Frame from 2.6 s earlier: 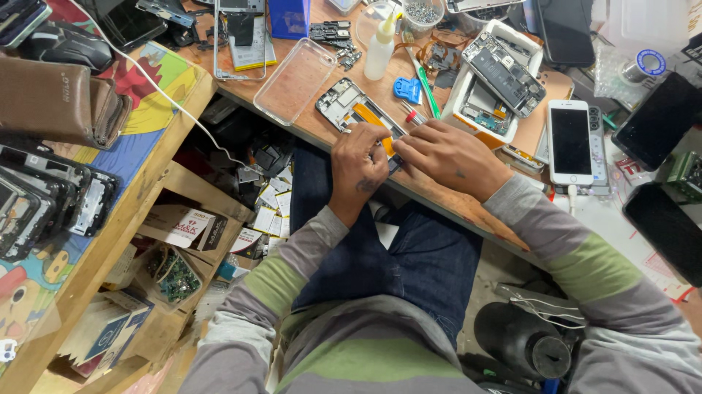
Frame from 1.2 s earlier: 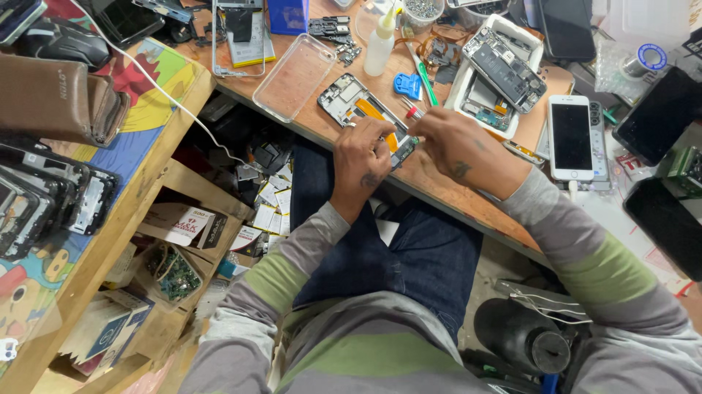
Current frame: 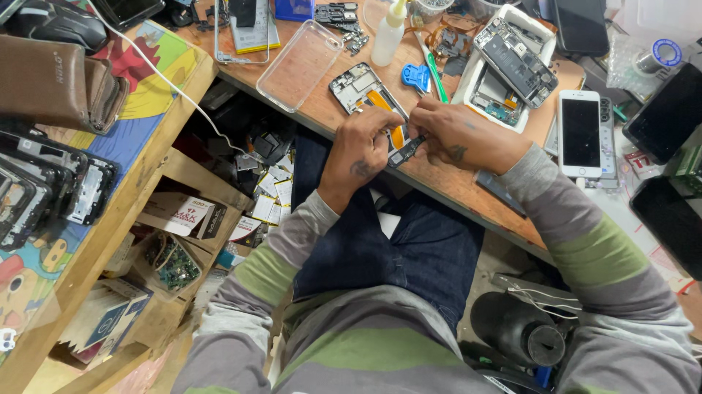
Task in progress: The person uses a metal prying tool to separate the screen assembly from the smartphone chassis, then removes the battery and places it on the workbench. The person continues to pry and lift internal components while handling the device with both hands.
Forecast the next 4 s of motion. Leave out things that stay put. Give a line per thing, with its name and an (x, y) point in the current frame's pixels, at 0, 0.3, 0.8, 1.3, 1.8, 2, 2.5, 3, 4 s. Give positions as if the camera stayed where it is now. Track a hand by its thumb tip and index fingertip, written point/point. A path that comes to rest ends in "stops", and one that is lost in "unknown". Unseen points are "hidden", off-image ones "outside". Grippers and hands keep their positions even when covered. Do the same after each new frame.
open smartphone chassis: (372, 109) (367, 106) (369, 106) (369, 105) (370, 104) (372, 103) (371, 103) (376, 110) (355, 96)
small black plastic cover: (408, 150) (404, 148) (409, 146) (406, 149) (403, 154) (403, 152) (404, 150) (466, 121) hidden
left hand: (381, 132)/(397, 120) (380, 134)/(397, 121) (383, 134)/(396, 126) (385, 137)/(394, 128) (421, 159)/(404, 139) (421, 159)/(412, 138) (424, 159)/(410, 136) (414, 156)/(398, 147) (410, 157)/(401, 131)
right hand: (431, 152)/(418, 136) (428, 150)/(423, 136) (416, 160)/(415, 137) (420, 153)/(417, 137) (417, 153)/(413, 137) (420, 152)/(413, 137) (422, 150)/(418, 137) (439, 132)/(452, 120) (373, 85)/(351, 62)

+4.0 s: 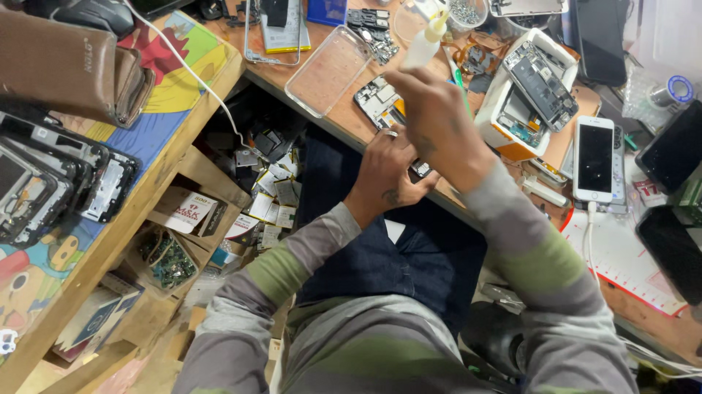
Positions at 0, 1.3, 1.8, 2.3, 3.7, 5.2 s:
open smartphone chassis: (385, 109) (409, 124) (414, 124) (417, 129) (413, 124) (412, 124)
orange flex cable: (399, 107) (399, 107) (399, 107) (436, 144) (441, 133) (437, 132)
left hand: (434, 173)/(428, 147) (404, 147)/(413, 137) (404, 151)/(412, 144) (414, 159)/(415, 152) (413, 157)/(423, 149) (413, 158)/(422, 149)
right hand: (407, 101)/(389, 77) (442, 173)/(439, 166) (442, 171)/(437, 159) (419, 121)/(424, 110) (431, 181)/(433, 168) (433, 184)/(434, 175)

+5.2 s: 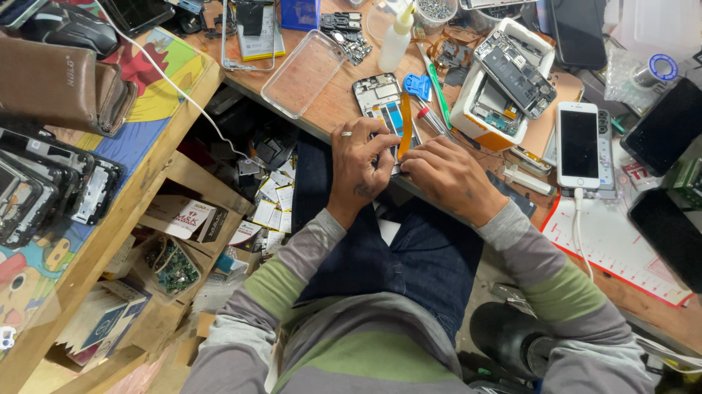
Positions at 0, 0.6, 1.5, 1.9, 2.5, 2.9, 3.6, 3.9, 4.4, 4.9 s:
orange flex cable: (406, 123) (406, 122) (403, 127) (399, 126) (448, 103) (469, 55) (460, 68) stops
small green circuit board: (413, 164) (413, 164) (413, 164) (413, 164) (413, 164) (413, 164) (412, 163) (426, 152) (431, 136) (475, 125)
right hand: (408, 175)/(407, 166) (407, 178)/(405, 167) (418, 155)/(423, 146) (411, 169)/(409, 152) (484, 92)/(487, 91) (473, 64)/(482, 59) (407, 178)/(415, 150) (418, 160)/(426, 143) (438, 141)/(440, 134) (472, 134)/(480, 128)

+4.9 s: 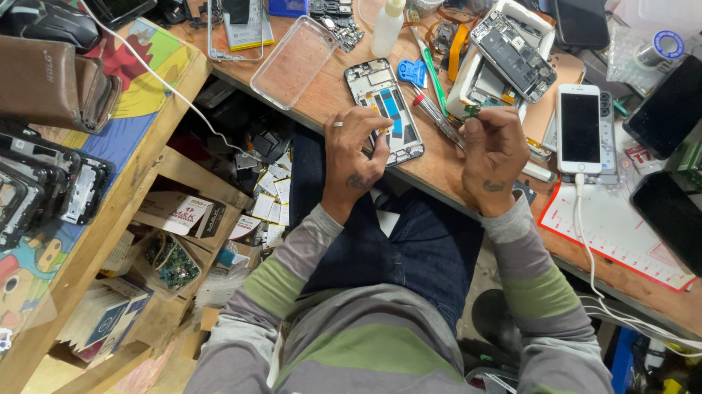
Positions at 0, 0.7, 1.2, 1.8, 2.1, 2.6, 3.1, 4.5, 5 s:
small green circuit board: (472, 112) (456, 117) (440, 123) (433, 119) stops
left hand: (384, 139)/(388, 125) (383, 137)/(388, 135) (385, 136)/(396, 126) (392, 130)/(405, 123) (390, 139)/(402, 135) stops
right hand: (469, 120)/(477, 114) (456, 127)/(472, 94) (435, 134)/(451, 106) (427, 132)/(441, 105) (427, 133)/(443, 106) (425, 134)/(440, 108) (424, 136)/(439, 110) stops

